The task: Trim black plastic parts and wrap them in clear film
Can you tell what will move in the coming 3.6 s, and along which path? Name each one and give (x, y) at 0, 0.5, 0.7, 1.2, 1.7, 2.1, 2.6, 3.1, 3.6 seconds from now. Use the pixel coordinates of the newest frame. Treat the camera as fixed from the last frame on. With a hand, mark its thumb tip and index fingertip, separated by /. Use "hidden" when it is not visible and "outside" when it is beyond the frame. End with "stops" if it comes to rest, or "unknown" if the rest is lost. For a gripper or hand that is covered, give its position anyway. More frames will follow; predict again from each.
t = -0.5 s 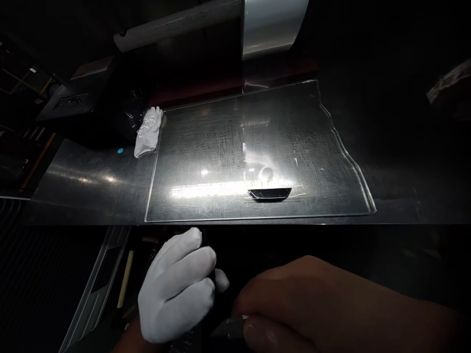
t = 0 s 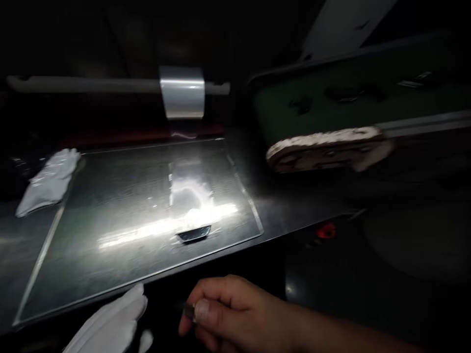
black trapezoid plastic part: hidden (206, 310) (208, 305) hidden hidden hidden hidden (227, 301) (212, 306)
slim utility knife: (191, 313) (291, 192) stops
red air blow gun: (325, 231) (325, 231) (325, 231) (368, 259) (260, 301) (247, 300) (321, 299) (330, 235) (329, 231)
left hand: (129, 331)/(133, 301) (196, 308)/(205, 279) (224, 310)/(224, 288) (222, 300)/(222, 284) (183, 266)/(183, 263) (178, 274)/(179, 275) (212, 267)/(207, 289) (213, 288)/(236, 285) (196, 291)/(231, 296)
right hand: (196, 313)/(186, 330) (289, 197)/(285, 187) (314, 243)/(317, 242) (354, 244)/(340, 242) (253, 307)/(261, 309) (245, 305)/(254, 306) (304, 305)/(300, 296) (300, 230)/(299, 232) (233, 282)/(219, 275)

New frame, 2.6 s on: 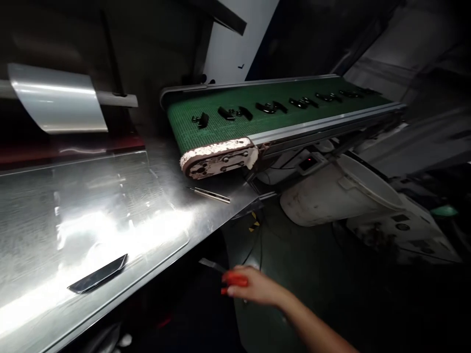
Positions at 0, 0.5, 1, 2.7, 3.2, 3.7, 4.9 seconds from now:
black trapezoid plastic part: hidden (130, 345) outside (26, 318) (63, 275) (83, 253) (91, 251)
red air blow gun: (235, 280) (241, 221) (246, 217) stops
left hand: (136, 304)/(132, 335) (108, 341)/(148, 316) outside/(135, 335) unknown
right hand: (227, 291)/(227, 283) (223, 225)/(224, 226) (139, 317)/(127, 316) (54, 317)/(40, 331) (92, 257)/(95, 260) (103, 228)/(106, 229) (106, 243)/(111, 244)

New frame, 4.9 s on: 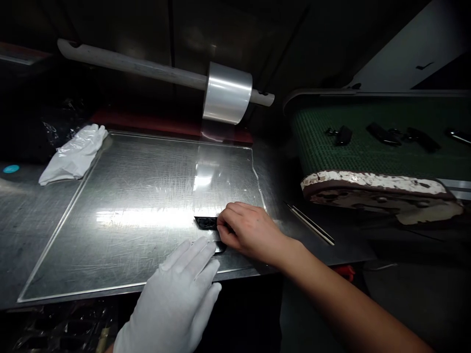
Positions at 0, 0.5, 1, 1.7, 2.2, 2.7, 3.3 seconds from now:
black trapezoid plastic part: (217, 248) (217, 248) (217, 248) (217, 248) (217, 248) (195, 269) (146, 314)
slim utility knife: (312, 225) (312, 225) (310, 222) (212, 235) (255, 237) (309, 226) (333, 244)
left hand: (213, 282)/(225, 261) (214, 280)/(226, 262) (190, 246)/(195, 225) (192, 237)/(195, 230) (197, 240)/(196, 233) unknown
right hand: (223, 224)/(223, 226) (220, 226)/(221, 230) (313, 226)/(309, 218) (223, 237)/(213, 231) (270, 240)/(258, 234) (300, 237)/(291, 226) (251, 255)/(234, 247)

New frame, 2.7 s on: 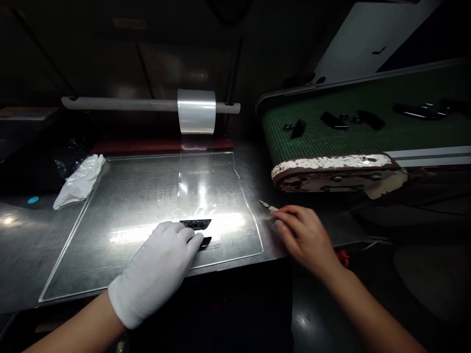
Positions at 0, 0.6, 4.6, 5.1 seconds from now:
black trapezoid plastic part: (196, 225) (196, 225) (205, 216) (190, 215)
black trapezoid plastic part: (169, 261) (122, 299) hidden hidden
slim utility knife: (277, 212) (291, 217) stops
black trapezoid plastic part: (298, 129) (298, 129) (298, 129) (255, 187)
right hand: (275, 224)/(267, 215) (226, 244)/(210, 239) (269, 194)/(262, 190) (267, 103)/(271, 104)

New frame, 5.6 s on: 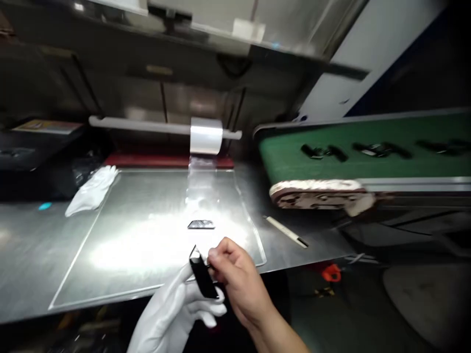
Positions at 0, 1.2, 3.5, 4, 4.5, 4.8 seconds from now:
slim utility knife: (287, 231) (287, 231) (287, 231) (272, 231) (198, 303) (195, 310)
red air blow gun: (331, 274) (331, 274) (349, 277) (326, 275) (302, 273) (302, 273)
black trapezoid plastic part: (204, 277) (207, 315) hidden (162, 336) (160, 321) (158, 331)
left hand: (180, 280)/(206, 260) (185, 296)/(208, 274) unknown
right hand: (207, 252)/(214, 264) (218, 299)/(216, 292) (365, 267)/(352, 262) (267, 238)/(264, 229) (202, 313)/(177, 295) (190, 318)/(166, 299)

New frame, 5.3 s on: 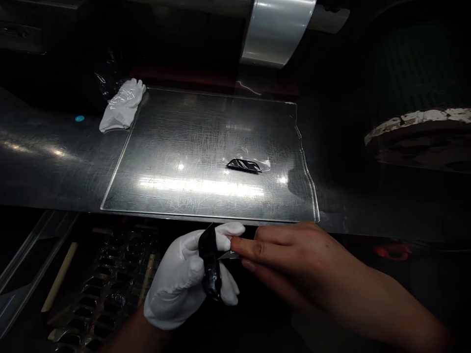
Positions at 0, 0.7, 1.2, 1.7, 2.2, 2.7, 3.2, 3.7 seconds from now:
slim utility knife: (235, 255) (236, 262) (230, 263) (235, 265) (233, 267) (287, 274) (312, 326) (311, 324)
black trapezoid plastic part: (210, 263) (202, 256) (207, 260) (209, 261) (210, 263) (240, 267) (232, 276) (231, 275)
left hand: (204, 256)/(232, 236) (188, 245)/(222, 230) (196, 252)/(230, 232) (196, 251)/(232, 230) (200, 253)/(234, 234) (218, 253)/(243, 243) (230, 252)/(230, 226) (228, 250)/(232, 226)
right hand: (250, 265)/(222, 247) (253, 271)/(226, 251) (247, 263)/(221, 247) (254, 268)/(225, 250) (249, 268)/(224, 251) (249, 290)/(249, 271) (266, 292)/(259, 290) (266, 291)/(260, 289)

